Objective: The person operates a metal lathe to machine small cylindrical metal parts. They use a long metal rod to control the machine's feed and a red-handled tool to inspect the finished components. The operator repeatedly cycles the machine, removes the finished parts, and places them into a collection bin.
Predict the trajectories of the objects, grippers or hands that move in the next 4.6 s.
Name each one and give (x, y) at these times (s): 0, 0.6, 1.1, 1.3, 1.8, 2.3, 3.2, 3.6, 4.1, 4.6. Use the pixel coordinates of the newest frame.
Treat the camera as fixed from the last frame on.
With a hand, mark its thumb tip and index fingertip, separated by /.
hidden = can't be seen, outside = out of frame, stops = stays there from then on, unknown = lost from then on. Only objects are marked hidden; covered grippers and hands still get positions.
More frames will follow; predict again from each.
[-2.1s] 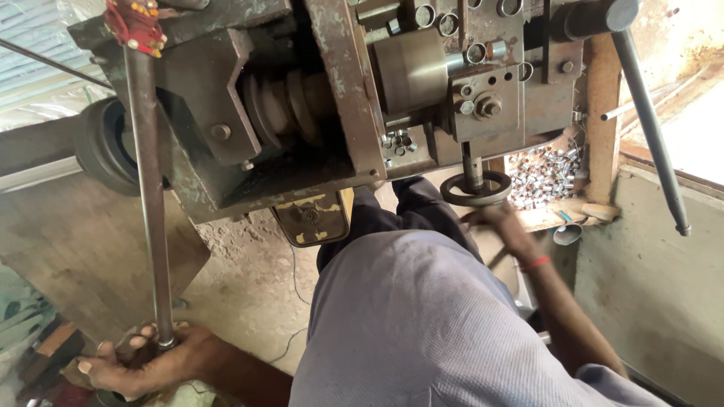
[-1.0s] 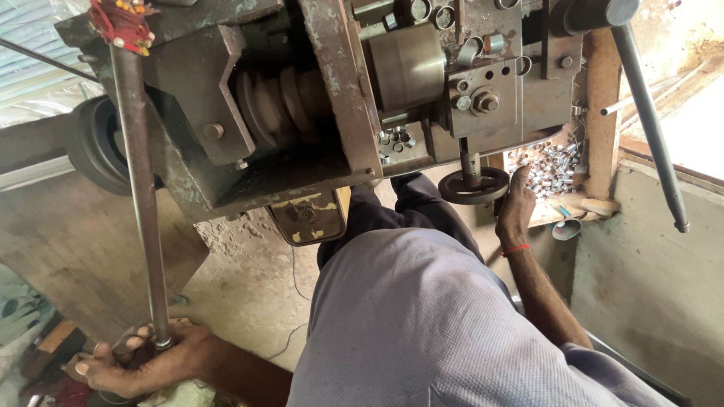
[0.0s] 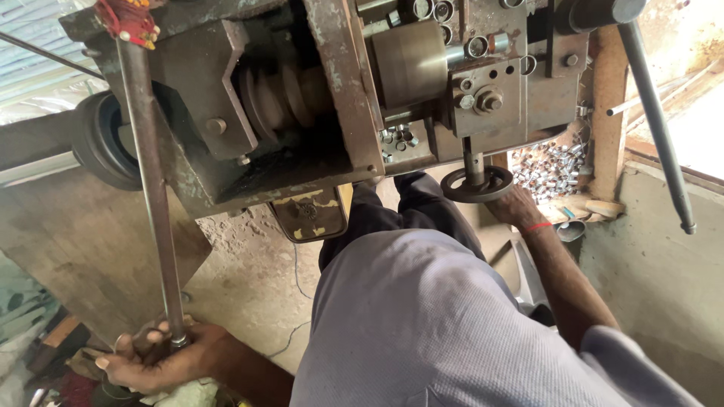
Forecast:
left hand: (157, 328)/(99, 367) (127, 334)/(84, 359) (125, 337)/(84, 353) (127, 335)/(84, 353) (135, 336)/(89, 360) (138, 336)/(93, 364) (128, 327)/(83, 355) (128, 332)/(90, 350) (109, 352)/(89, 349) (130, 338)/(87, 351)
right hand: (469, 189)/(466, 182) (457, 195)/(455, 207) (535, 166)/(495, 180) (538, 168)/(497, 186) (456, 190)/(452, 198) (451, 200)/(447, 199) (491, 187)/(470, 200) (539, 169)/(496, 189) (530, 169)/(504, 201) (487, 196)/(478, 202)

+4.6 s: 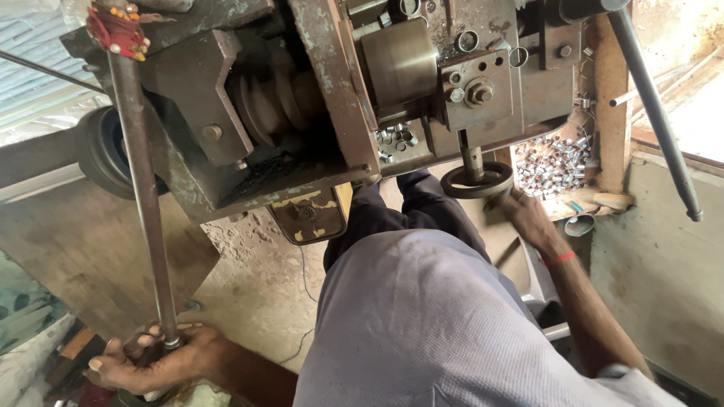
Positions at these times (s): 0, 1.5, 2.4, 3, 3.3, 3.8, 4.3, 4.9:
left hand: (138, 347)/(97, 360) (108, 377)/(102, 354) (99, 372)/(103, 353) (120, 360)/(89, 368) (92, 375)/(103, 353) (109, 372)/(108, 357) (139, 339)/(96, 370) (120, 364)/(86, 369)
right hand: (489, 196)/(481, 201) (535, 167)/(501, 195) (493, 189)/(486, 198) (452, 200)/(456, 200) (472, 190)/(469, 186) (530, 171)/(493, 185) (538, 166)/(508, 198) (497, 190)/(488, 199)

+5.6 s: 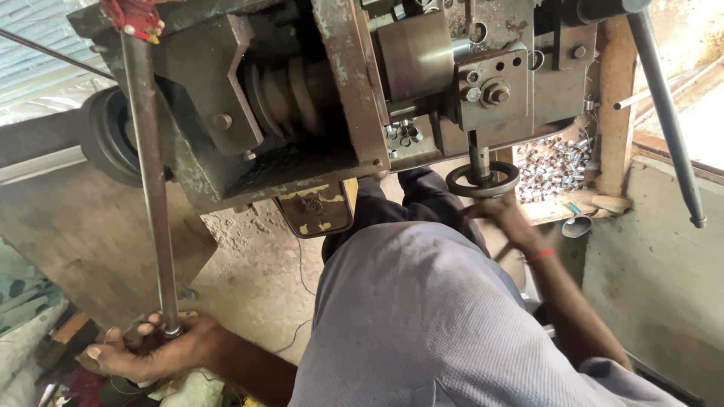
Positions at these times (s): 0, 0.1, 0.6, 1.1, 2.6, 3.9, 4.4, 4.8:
left hand: (142, 319)/(95, 351) (139, 320)/(93, 351) (138, 325)/(95, 351) (131, 330)/(91, 348) (140, 327)/(95, 354) (154, 320)/(104, 353) (109, 353)/(96, 338) (165, 324)/(134, 332)
right hand: (477, 198)/(467, 211) (494, 183)/(487, 183) (531, 173)/(497, 177) (545, 164)/(511, 191) (469, 191)/(468, 185) (473, 189)/(466, 200) (454, 201)/(452, 208) (461, 201)/(454, 211)

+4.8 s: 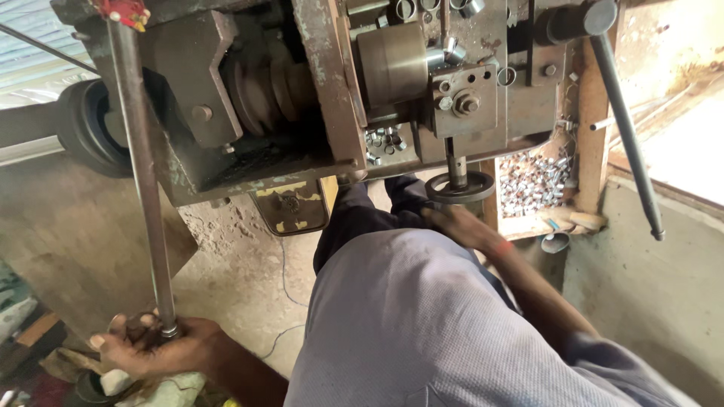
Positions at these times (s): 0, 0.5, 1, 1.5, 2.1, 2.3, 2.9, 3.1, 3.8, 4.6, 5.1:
long steel lever with knob: (144, 173) (162, 192) (169, 254) (182, 271) (185, 263) (188, 264) (200, 259) (208, 267) (240, 322) (277, 337) (277, 337)
dark lathe handwheel: (459, 188) (446, 226) stops
small shiny metal ring: hidden hidden hidden hidden hidden hidden hidden outside (463, 164) (394, 228) (362, 257)
left hand: (138, 325)/(104, 333) (182, 308)/(214, 299) (196, 320)/(207, 305) (206, 311)/(218, 296) (208, 306)/(218, 291) (210, 306)/(220, 289) (218, 300)/(229, 292) (217, 303)/(226, 298) (254, 321)/(252, 304) (381, 282)/(349, 273) (368, 285)/(356, 280)
right hand: (443, 206)/(437, 217) (517, 118)/(527, 121) (454, 35)/(457, 19) (460, 23)/outside (466, 25)/(457, 11) (465, 22)/(466, 14) (456, 12)/(457, 1) outside (484, 141)/(458, 182) (387, 250)/(384, 249) (383, 245)/(381, 244)

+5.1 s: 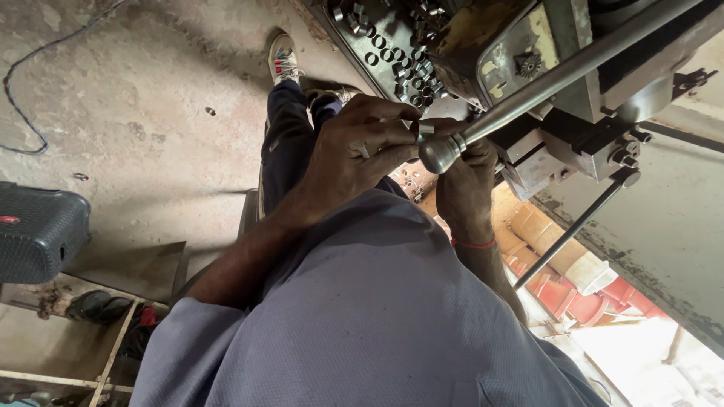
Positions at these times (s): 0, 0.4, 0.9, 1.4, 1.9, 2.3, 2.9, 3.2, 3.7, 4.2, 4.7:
small shiny metal ring: (424, 130) (412, 128) (392, 132) (392, 126) (398, 130) (383, 152) (412, 198) (415, 198) (448, 221) (477, 226) (528, 250)
red cylindrical tool: hidden hidden hidden hidden hidden hidden hidden hidden hidden (441, 197) (485, 258)
left hand: (417, 155)/(417, 139) (406, 150)/(405, 136) (382, 147)/(381, 102) (385, 138)/(401, 110) (387, 142)/(401, 115) (380, 169)/(392, 142) (407, 208)/(419, 196) (412, 204)/(424, 195) (440, 232)/(454, 208) (470, 238)/(481, 210) (513, 255)/(550, 218)
right hand: (435, 141)/(435, 138) (428, 140)/(425, 134) (396, 154)/(406, 144) (394, 148)/(416, 116) (395, 151)/(398, 134) (395, 172)/(391, 161) (409, 233)/(420, 224) (442, 258)/(440, 260) (478, 178)/(471, 183) (456, 194)/(453, 191) (486, 276)/(497, 257)

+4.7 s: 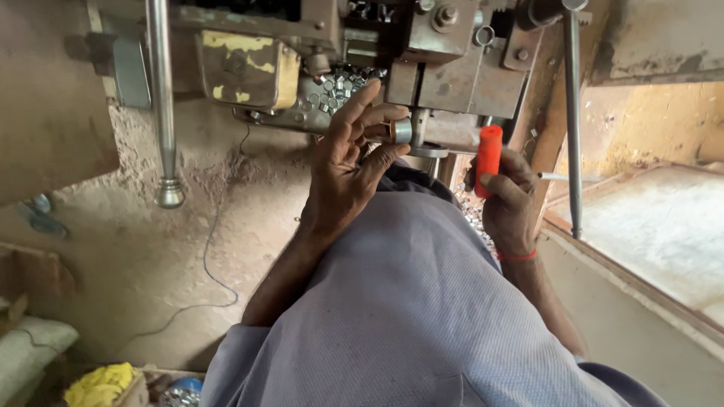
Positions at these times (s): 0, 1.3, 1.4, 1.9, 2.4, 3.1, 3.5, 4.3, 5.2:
small shiny metal ring: (402, 131) (381, 137) (384, 139) (385, 145) (384, 156) (386, 170) (393, 159) (376, 172) (339, 120)
red cylindrical tool: (488, 161) (426, 148) (429, 149) (430, 155) (424, 165) (425, 175) (418, 166) (413, 171) (465, 151)
left hand: (400, 148)/(376, 86) (373, 142)/(384, 121) (375, 144)/(386, 121) (391, 168)/(391, 125) (390, 172)/(391, 143) (392, 185)/(395, 163) (401, 175)/(398, 146) (387, 183)/(381, 169) (358, 104)/(350, 99)
right hand: (489, 181)/(488, 151) (422, 173)/(429, 141) (426, 173)/(431, 142) (424, 170)/(430, 139) (411, 176)/(419, 145) (412, 185)/(418, 160) (407, 177)/(409, 147) (404, 184)/(423, 154) (460, 140)/(464, 138)

